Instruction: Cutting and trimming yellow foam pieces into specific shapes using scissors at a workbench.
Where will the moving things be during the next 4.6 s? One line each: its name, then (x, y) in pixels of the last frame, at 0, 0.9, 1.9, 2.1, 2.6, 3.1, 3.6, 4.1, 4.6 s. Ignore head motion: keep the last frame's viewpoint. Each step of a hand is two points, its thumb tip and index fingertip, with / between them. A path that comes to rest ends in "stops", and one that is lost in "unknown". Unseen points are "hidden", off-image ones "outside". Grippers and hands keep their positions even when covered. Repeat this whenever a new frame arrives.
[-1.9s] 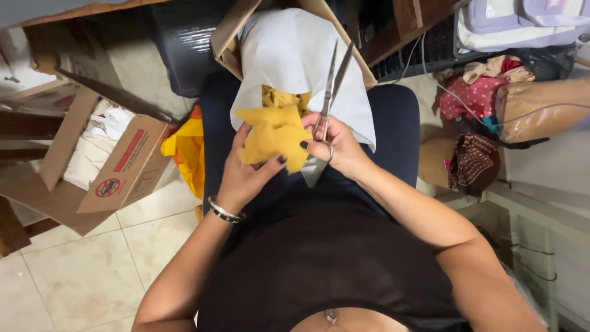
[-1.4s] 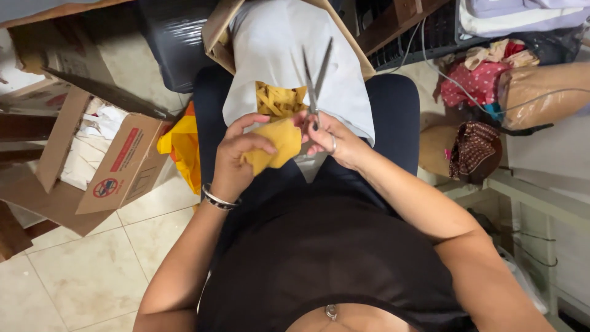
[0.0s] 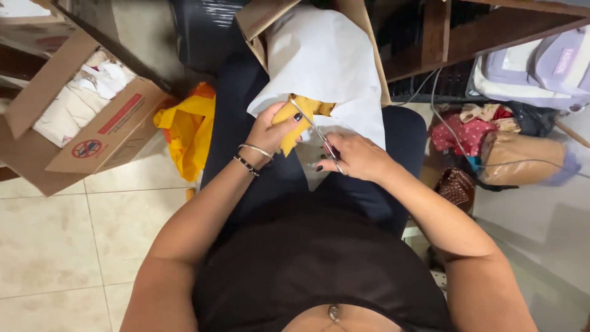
metal scissors: (321, 135) (332, 129) (338, 125) (344, 124) (340, 123) (334, 119) (350, 124) (333, 120) (343, 120)
yellow foam piece: (291, 124) (298, 124) (299, 125) (296, 116) (295, 116) (302, 117) (297, 115) (298, 111) (293, 107)
left hand: (299, 118)/(295, 104) (304, 116)/(285, 84) (318, 121)/(311, 110) (306, 113)/(300, 100) (302, 120)/(301, 100) (313, 116)/(307, 104) (305, 117)/(301, 101) (309, 107)/(300, 96) (304, 101)/(292, 94)
right hand: (314, 165)/(330, 152) (333, 160)/(351, 147) (329, 154)/(343, 142) (338, 150)/(352, 135) (344, 163)/(358, 136) (334, 150)/(355, 134) (346, 153)/(363, 142) (325, 148)/(344, 136) (341, 149)/(359, 140)

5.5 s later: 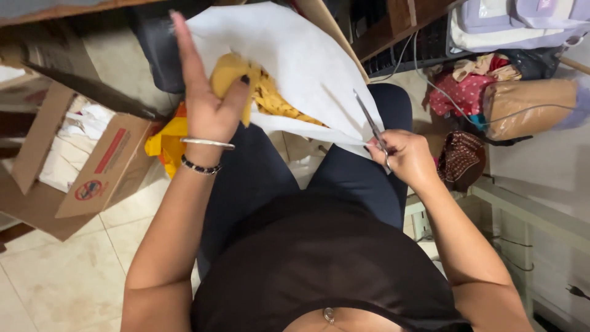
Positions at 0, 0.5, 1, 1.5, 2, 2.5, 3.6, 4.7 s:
metal scissors: (374, 129) (366, 137) (345, 82) (327, 149) (301, 132) (314, 130) (310, 129) (302, 128)
yellow foam piece: (231, 81) (251, 127) (264, 152) (268, 126) (274, 123) (271, 115) stops
white bag of foam scraps: (281, 70) (296, 74) stops
left hand: (240, 80)/(178, 21) (258, 129)/(246, 102) (273, 160)/(270, 133) (274, 120)/(267, 102) (281, 116)/(271, 101) (275, 111)/(267, 94) (268, 111)/(262, 95) (276, 113)/(270, 96)
right hand: (368, 146)/(377, 151) (354, 177)/(362, 157) (334, 107)/(332, 124) (319, 179)/(324, 163) (295, 165)/(313, 154) (307, 160)/(320, 146) (307, 156)/(324, 150) (301, 157)/(315, 156)

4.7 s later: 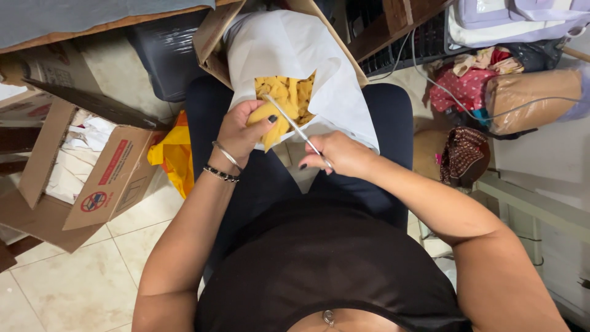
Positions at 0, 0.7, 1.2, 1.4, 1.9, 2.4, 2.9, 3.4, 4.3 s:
yellow foam piece: (268, 124) (273, 132) (267, 128) (277, 139) (269, 131) (273, 134) (265, 132) (272, 126) (267, 118)
left hand: (275, 120)/(268, 104) (276, 131)/(272, 124) (266, 129)/(264, 103) (279, 137)/(270, 111) (274, 131)/(261, 111) (278, 134)/(260, 109) (268, 131)/(256, 111) (274, 129)/(260, 109) (255, 109)/(242, 101)
right hand: (301, 164)/(315, 162) (295, 166)/(315, 149) (309, 170)/(323, 152) (300, 178)/(315, 153) (309, 165)/(325, 154) (301, 173)/(318, 151) (306, 169)/(320, 157) (293, 182)/(306, 157) (306, 181)/(313, 165)

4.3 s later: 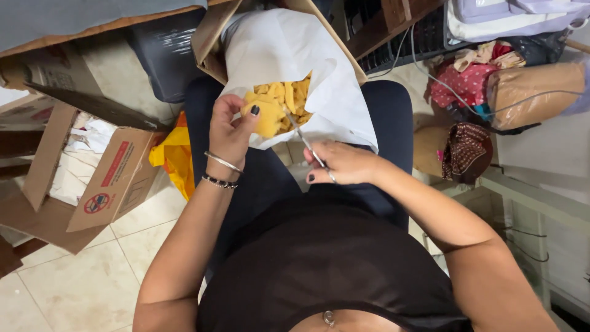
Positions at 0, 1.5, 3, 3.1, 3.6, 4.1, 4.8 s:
metal scissors: (303, 139) (301, 131) (292, 135) (291, 133) (297, 140) (292, 135) (292, 135)
left hand: (252, 108)/(239, 100) (264, 118)/(258, 100) (268, 123)/(248, 108) (267, 122)/(247, 107) (269, 119)/(249, 105) (265, 124)/(250, 108) (274, 116)/(264, 100)
right hand: (304, 179)/(312, 163) (298, 163)/(313, 153) (288, 169)/(301, 153) (288, 165)/(304, 154) (296, 175)/(306, 159) (293, 166)/(309, 157) (287, 169)/(297, 154)

